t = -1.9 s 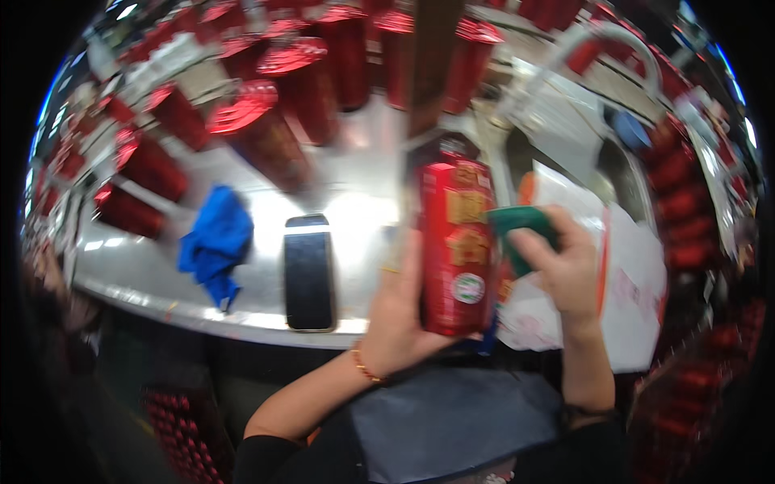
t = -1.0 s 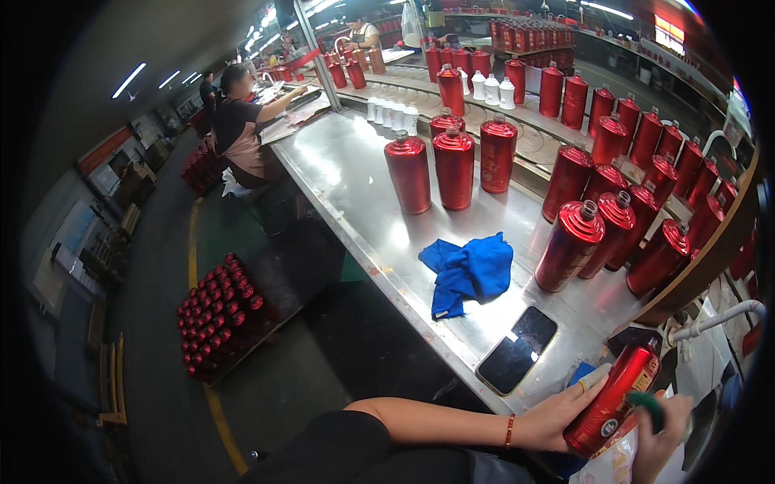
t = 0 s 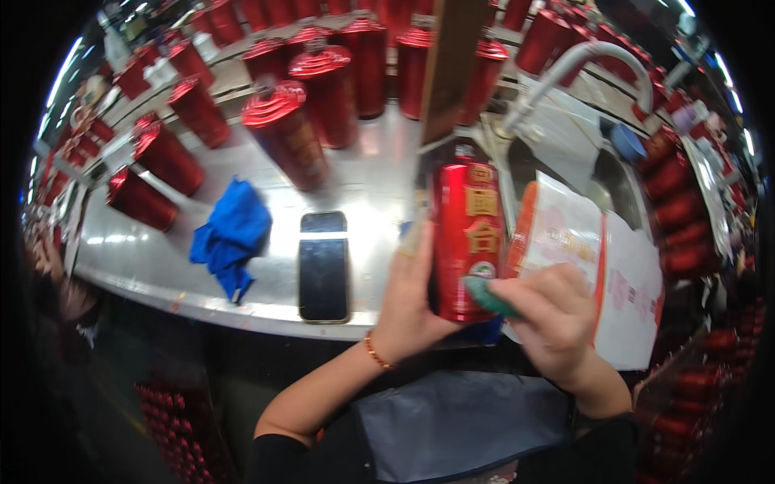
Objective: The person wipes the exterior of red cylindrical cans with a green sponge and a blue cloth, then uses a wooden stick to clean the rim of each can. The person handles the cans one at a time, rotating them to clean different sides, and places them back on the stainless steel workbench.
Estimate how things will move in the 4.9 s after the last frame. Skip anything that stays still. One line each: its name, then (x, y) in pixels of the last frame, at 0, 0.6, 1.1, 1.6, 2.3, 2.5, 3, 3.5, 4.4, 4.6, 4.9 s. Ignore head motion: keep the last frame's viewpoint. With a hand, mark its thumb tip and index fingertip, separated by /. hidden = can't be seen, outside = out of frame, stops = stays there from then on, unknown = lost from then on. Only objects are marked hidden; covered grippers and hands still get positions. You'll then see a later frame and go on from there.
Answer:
green scraper: (489, 296) (516, 290) (496, 345) (522, 314) (500, 304) (486, 323) (552, 255) (530, 145) (541, 234) (537, 224) (521, 156)
left hand: (475, 308)/(428, 216) (477, 321)/(431, 222) (473, 321)/(432, 222) (481, 317)/(449, 230) (473, 316)/(443, 237) (471, 322)/(438, 238) (464, 331)/(440, 243) (408, 300)/(372, 216) (435, 197)/(434, 169) (444, 197)/(439, 170) (411, 215)/(404, 174)
right hand: (512, 313)/(499, 284) (526, 296)/(518, 277) (514, 344)/(502, 331) (522, 323)/(524, 292) (503, 320)/(495, 289) (488, 324)/(493, 302) (546, 252)/(543, 242) (521, 152)/(521, 130) (540, 232)/(540, 223) (531, 230)/(531, 213) (522, 165)/(516, 142)

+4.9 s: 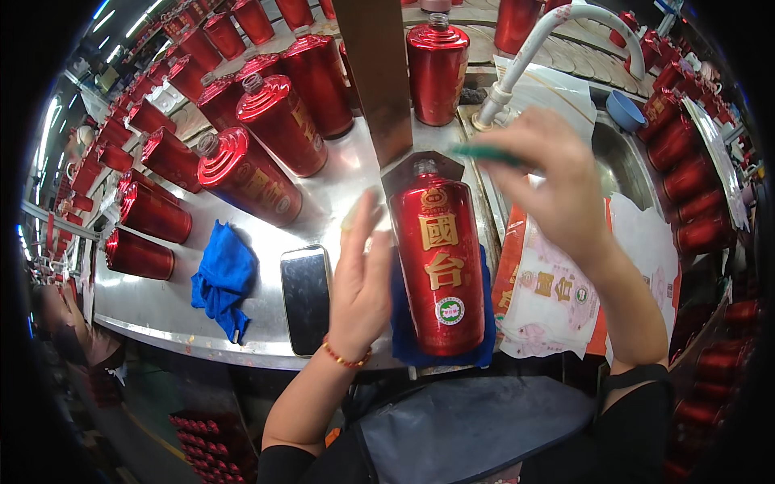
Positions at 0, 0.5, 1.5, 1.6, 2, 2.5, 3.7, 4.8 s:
green scraper: (488, 154) (450, 313) (611, 297) (606, 292) (602, 308) (568, 250) (539, 291) (599, 284)
crumpled blue cloth: (224, 278) (225, 260) (471, 254) (468, 237) (472, 269) (409, 352) (245, 286) (245, 286)
left hand: (377, 235)/(366, 190) (256, 267)/(236, 241) (483, 299)/(507, 252) (484, 286)/(504, 232) (488, 328)/(508, 262) (410, 380)/(411, 339) (465, 338)/(399, 241) (443, 348)/(385, 262)
right hand: (491, 163)/(479, 138) (470, 323)/(452, 313) (601, 305)/(609, 286) (600, 303)/(607, 284) (593, 317)/(602, 300) (558, 260)/(563, 239) (514, 300)/(513, 279) (609, 269)/(596, 255)

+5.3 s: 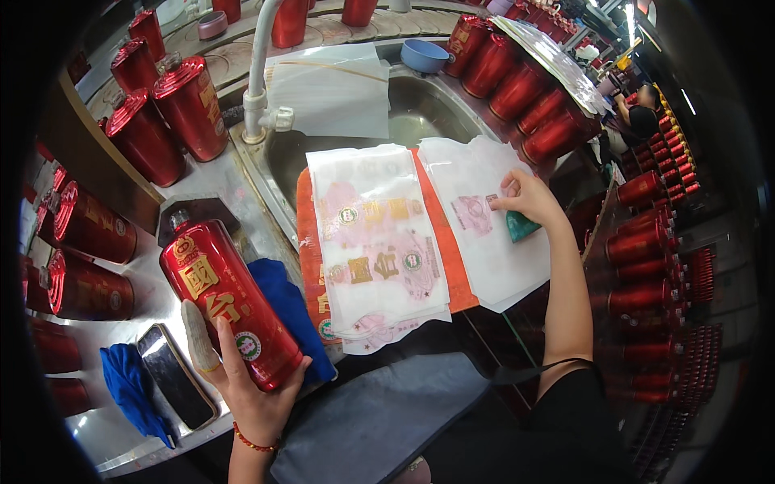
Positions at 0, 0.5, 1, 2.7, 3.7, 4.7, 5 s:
red bottle with gold lettering: (230, 302) (232, 300) (233, 298) (212, 310) (230, 298) (246, 284) (247, 283)
green scraper: (522, 223) (492, 168) (481, 145) (418, 338) (423, 148) hidden hidden
clear decal with square gold emblem: (475, 214) (458, 183) (447, 142) (293, 364) (362, 141) (375, 132) (378, 130)
left hand: (300, 368)/(218, 319) (310, 361)/(233, 314) (317, 369)/(231, 308) (332, 357)/(318, 347) (315, 354)/(248, 299) (327, 331)/(201, 287) (327, 339)/(208, 280)
right hand: (492, 207)/(503, 186) (459, 172)/(452, 148) (452, 125)/(457, 124) (336, 294)/(326, 290) (380, 110)/(382, 110) (433, 88)/(435, 87) (399, 94)/(397, 98)

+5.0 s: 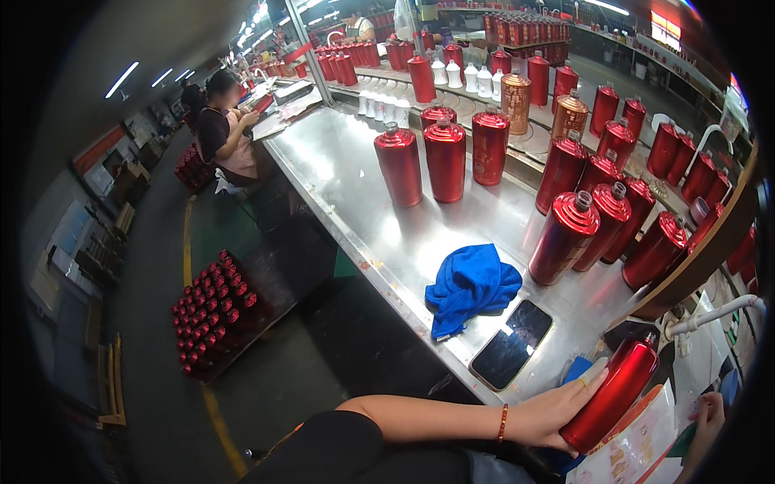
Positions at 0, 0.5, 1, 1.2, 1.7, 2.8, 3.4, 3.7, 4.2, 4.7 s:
green scraper: hidden (651, 475) outside (614, 449) (620, 434) (591, 465) stops
clear decal with square gold emblem: (687, 408) (663, 427) (606, 463) (605, 406) (608, 395) stops
left hand: (569, 455)/(604, 362) (575, 448)/(602, 362) (557, 443)/(601, 361) (548, 449)/(596, 363) (606, 411)/(612, 348) (608, 402)/(616, 362) (609, 394)/(615, 367) (605, 406)/(616, 366) (607, 393)/(615, 367) (607, 391)/(616, 365)
right hand: (707, 401)/(704, 401) (679, 430)/(680, 423) (625, 465)/(629, 450) (626, 398)/(623, 392) (634, 384)/(645, 356) (605, 423)/(620, 386) (610, 419)/(619, 385) (603, 424)/(618, 385) (609, 419)/(618, 386) (601, 429)/(618, 385)

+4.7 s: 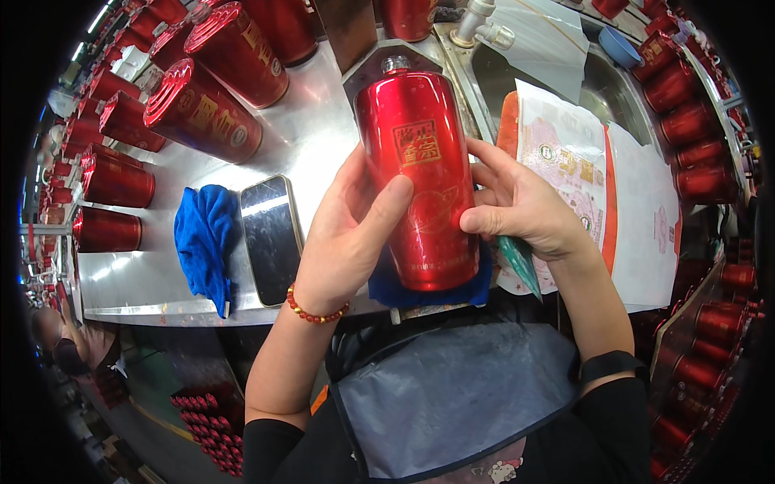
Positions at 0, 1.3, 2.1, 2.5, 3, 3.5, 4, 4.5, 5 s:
green scraper: (519, 263) (519, 257) (440, 175) (484, 58) (504, 200) (491, 300) (469, 291) (453, 299) (429, 314)
clear decal with square gold emblem: (425, 183) (427, 190) (427, 204) (434, 190) (428, 184) (442, 175) (453, 173) (457, 177) (459, 174)
left hand: (410, 180)/(402, 134) (417, 192)/(400, 134) (432, 250)/(364, 155) (438, 250)/(368, 156) (435, 253)/(363, 154) (443, 277)/(373, 158) (449, 269)/(376, 152) (456, 266)/(387, 151) (454, 259)/(386, 154)
right hand: (460, 228)/(448, 143) (462, 212)/(446, 143) (445, 195)/(415, 153) (479, 72)/(471, 43) (501, 197)/(497, 167) (510, 296)/(486, 288) (498, 292)/(472, 285) (489, 302)/(448, 299) (485, 300)/(421, 287)

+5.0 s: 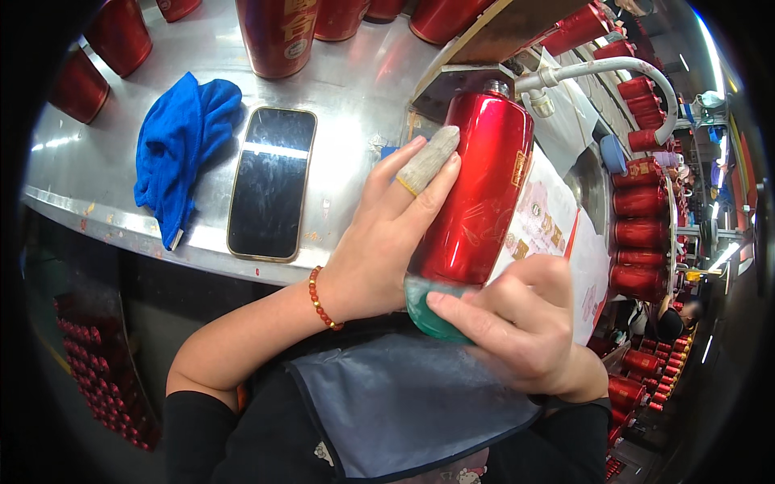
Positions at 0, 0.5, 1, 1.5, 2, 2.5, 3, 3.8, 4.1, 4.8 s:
red bottle with gold lettering: (476, 185) (470, 186) (466, 188) (465, 184) (454, 181) (463, 184) (447, 183) (448, 182) stops
green scraper: (438, 310) (564, 175) (484, 243) (573, 145) (461, 301) (596, 195) (521, 211) (568, 266) (569, 246) (573, 218)
clear decal with square gold emblem: (504, 200) (490, 198) (475, 198) (474, 192) (453, 186) (455, 185) (434, 183) hidden hidden hidden
clear decal with large gold characters: (549, 224) (549, 224) (549, 224) (549, 224) (549, 224) (549, 224) (539, 221) (528, 218) (532, 210) (526, 197)
left hand: (452, 267)/(462, 154) (437, 275)/(441, 149) (421, 279)/(435, 153) (420, 271)/(439, 148) (407, 275)/(415, 152) (427, 279)/(448, 152) (420, 272)/(417, 146) (420, 282)/(424, 173) (433, 281)/(451, 171) (427, 275)/(430, 160)
right hand: (484, 309)/(453, 283) (551, 181)/(552, 158) (512, 226)/(502, 207) (570, 151)/(573, 130) (482, 312)/(472, 304) (602, 189)/(607, 176) (517, 209)/(527, 201) (548, 237)/(565, 225) (551, 219)/(570, 202) (554, 192)/(556, 182)

